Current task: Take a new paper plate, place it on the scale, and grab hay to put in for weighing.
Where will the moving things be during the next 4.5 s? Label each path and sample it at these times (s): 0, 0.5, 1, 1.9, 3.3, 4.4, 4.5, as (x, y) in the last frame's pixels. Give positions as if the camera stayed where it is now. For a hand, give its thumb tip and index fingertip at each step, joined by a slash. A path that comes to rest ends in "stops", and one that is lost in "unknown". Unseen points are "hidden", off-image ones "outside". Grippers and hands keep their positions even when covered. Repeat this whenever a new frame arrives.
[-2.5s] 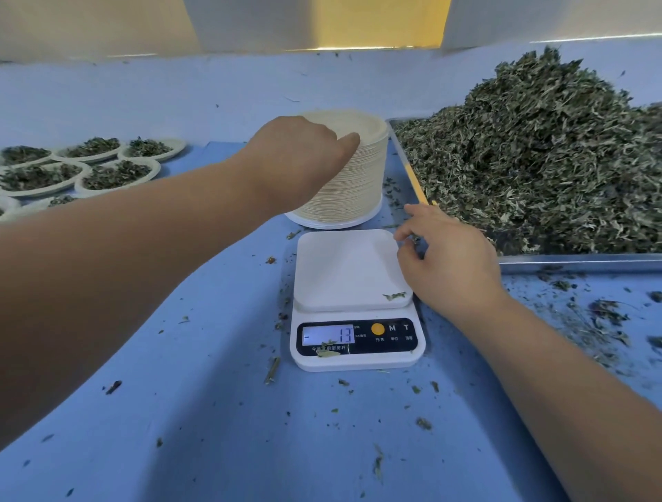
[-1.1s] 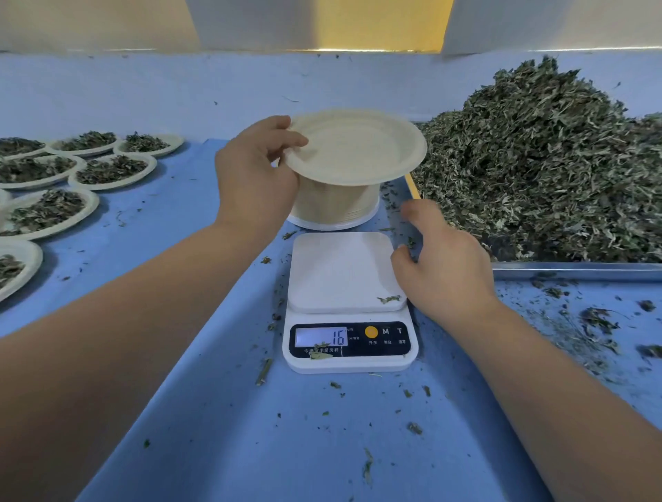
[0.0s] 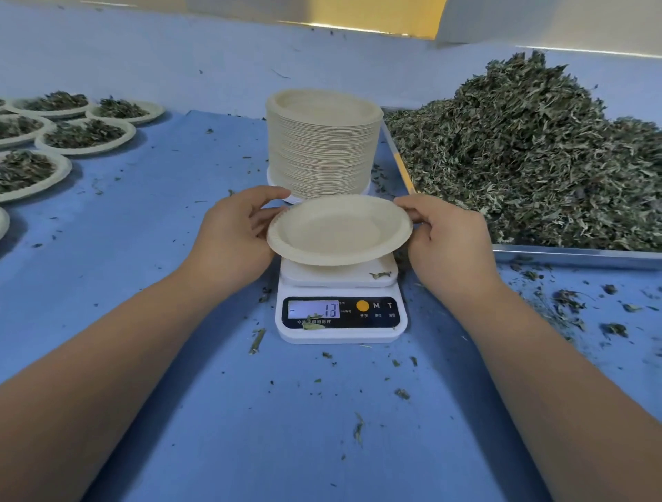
left hand: (277, 233)/(282, 194) (254, 236)/(274, 207) (250, 215)/(271, 210) (251, 210)/(271, 205) stops
right hand: (429, 230)/(399, 201) (442, 233)/(411, 202) (438, 229)/(408, 204) (410, 184)/(417, 161) (453, 208)/(475, 212) (426, 194)/(439, 206) (413, 190)/(411, 225)

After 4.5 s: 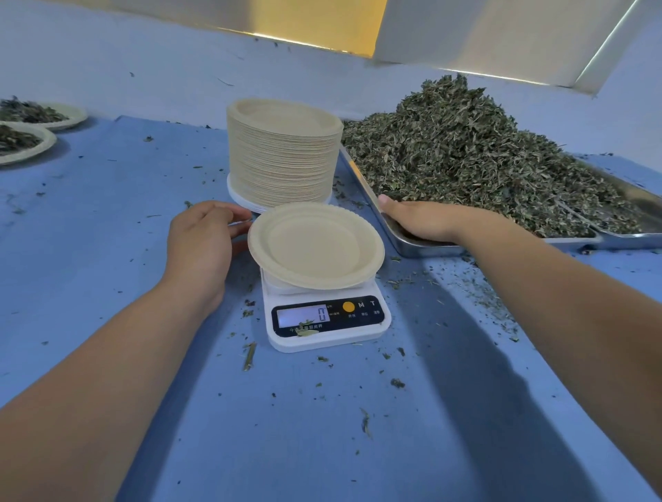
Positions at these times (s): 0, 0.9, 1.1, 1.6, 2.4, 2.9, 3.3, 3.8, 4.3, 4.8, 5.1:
beige paper plate: (316, 245) (316, 245) (316, 245) (316, 245) (316, 245) (316, 245) (316, 245) (315, 246) (270, 236) (104, 202) (98, 173)
handful of dried green hay: (414, 220) (414, 219) (415, 193) (308, 240) (319, 242) (319, 242) (319, 242) (315, 244) (268, 235) (100, 199) (93, 171)
left hand: (225, 223)/(246, 215) (227, 224)/(248, 216) (228, 223)/(249, 217) (227, 222)/(248, 219) (258, 211)/(284, 206) (236, 201)/(264, 201) (230, 203)/(256, 198) (259, 205)/(265, 202) (205, 215)/(230, 199) (20, 201)/(32, 187) (16, 176)/(12, 172)
right hand: (377, 195)/(374, 227) (388, 194)/(411, 224) (394, 165)/(414, 199) (277, 210)/(296, 233) (364, 202)/(365, 232) (388, 204)/(390, 229) (390, 208)/(399, 229) (366, 218)/(362, 227) (304, 275)/(314, 255) (107, 228)/(157, 223) (91, 195)/(133, 195)

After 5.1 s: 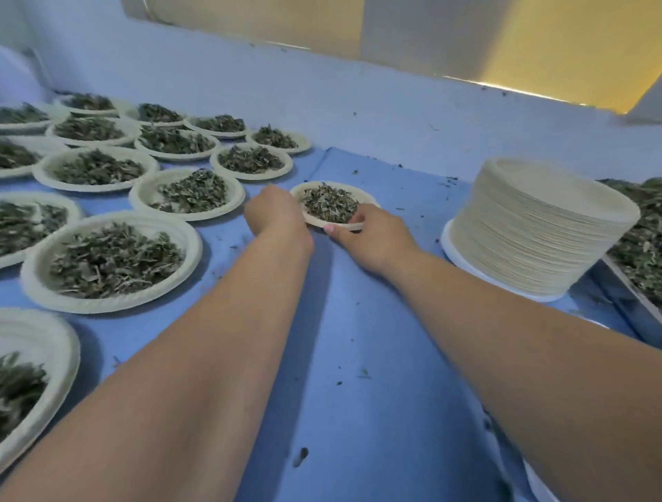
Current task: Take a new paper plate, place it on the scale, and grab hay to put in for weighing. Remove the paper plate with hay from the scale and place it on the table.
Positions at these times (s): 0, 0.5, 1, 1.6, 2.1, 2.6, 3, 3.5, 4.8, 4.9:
beige paper plate: (333, 205) (336, 162) (338, 155) stops
beige paper plate: (562, 191) (562, 191) (562, 191) (562, 191) (562, 191) (562, 191) (562, 191) (547, 184) (590, 178) (592, 177)
handful of dried green hay: (330, 203) (334, 159) (338, 152) stops
left hand: (278, 197)/(273, 192) (286, 179)/(304, 168) (292, 182)/(311, 172) (314, 177)/(321, 173) (378, 233)/(386, 240) (575, 202)/(594, 185) (584, 199)/(581, 199) (548, 202)/(554, 206) (596, 197)/(586, 193) (595, 191)/(579, 197)
right hand: (325, 225)/(351, 229) (329, 172)/(358, 169) (334, 162)/(364, 161) (337, 185)/(371, 172) (365, 264)/(360, 257) (609, 347)/(586, 278) outside outside outside outside

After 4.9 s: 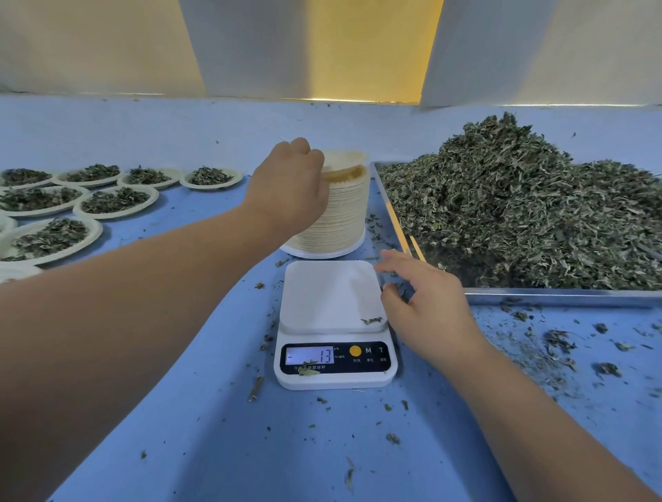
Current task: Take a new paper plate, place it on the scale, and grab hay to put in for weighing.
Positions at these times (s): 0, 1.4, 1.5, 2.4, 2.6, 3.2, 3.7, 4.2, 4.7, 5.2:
beige paper plate: (326, 161) (332, 290) (332, 290) (325, 293) stops
handful of dried green hay: hidden hidden hidden hidden hidden hidden hidden (421, 232) (432, 247) (433, 253)
left hand: (313, 172)/(306, 178) (269, 280)/(277, 257) (267, 284)/(278, 258) (249, 289)/(269, 267) (251, 287)/(269, 267) (243, 255)/(259, 245) (245, 255)/(262, 247) (249, 257)/(262, 248) (250, 260)/(264, 251) (252, 261)/(265, 252)
right hand: (392, 287)/(376, 265) (411, 294)/(381, 277) (406, 295)/(381, 280) (422, 290)/(388, 252) (411, 283)/(386, 255) (416, 227)/(399, 206) (397, 207)/(398, 203) (400, 236)/(399, 235) (415, 257)/(414, 232) (425, 258)/(419, 249)

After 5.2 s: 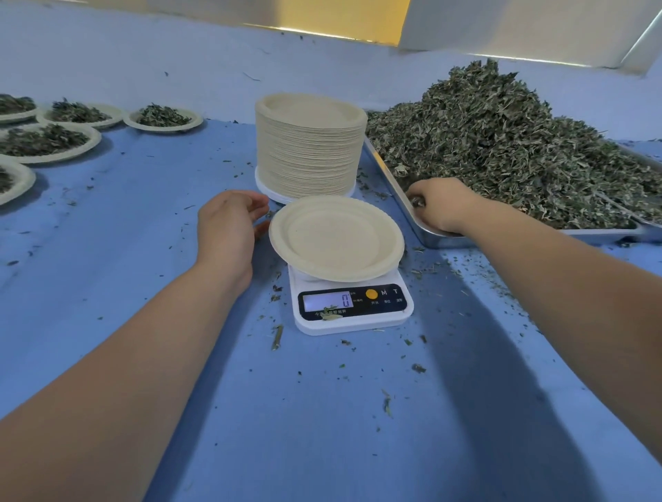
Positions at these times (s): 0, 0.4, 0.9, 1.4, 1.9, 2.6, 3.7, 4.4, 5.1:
handful of dried green hay: (420, 202) (433, 180) (439, 151) (328, 235) (336, 237) stops
pinch of dried green hay: hidden hidden hidden hidden hidden hidden (427, 187) (401, 158) (318, 222)
right hand: (418, 205)/(409, 198) (424, 181)/(421, 167) (423, 151)/(421, 135) (325, 238)/(307, 210) (411, 203)/(410, 193) (419, 203)/(440, 238) (410, 176)/(436, 201) (392, 151)/(400, 171) (293, 221)/(306, 216)

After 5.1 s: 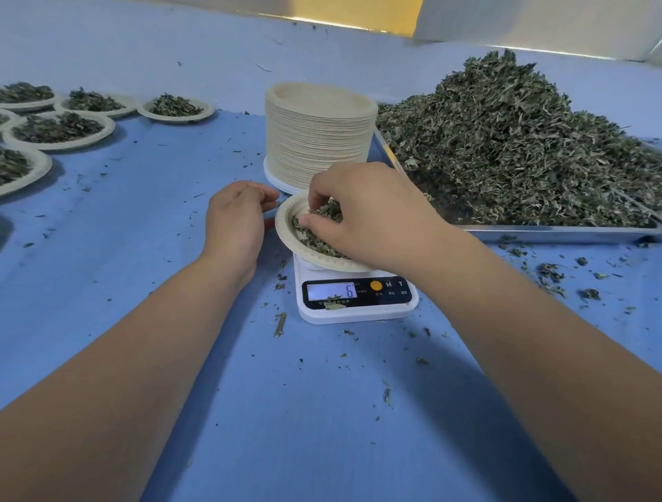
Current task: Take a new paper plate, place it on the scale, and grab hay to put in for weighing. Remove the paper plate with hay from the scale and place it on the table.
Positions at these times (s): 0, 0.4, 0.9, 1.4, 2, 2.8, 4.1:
beige paper plate: (340, 230) (340, 230) (340, 230) (343, 228) (276, 204) (134, 159) (145, 132)
handful of dried green hay: (327, 228) (327, 228) (327, 228) (343, 229) (269, 203) (123, 157) (139, 131)
left hand: (254, 201)/(275, 197) (256, 201)/(276, 198) (257, 204)/(280, 202) (275, 180)/(292, 179) (202, 170)/(243, 177) (97, 178)/(106, 162) (127, 175)/(118, 167)
right hand: (299, 209)/(313, 204) (388, 183)/(415, 214) (401, 193)/(434, 220) (390, 193)/(403, 211) (302, 204)/(320, 215) (149, 183)/(184, 185) (143, 149)/(182, 139)

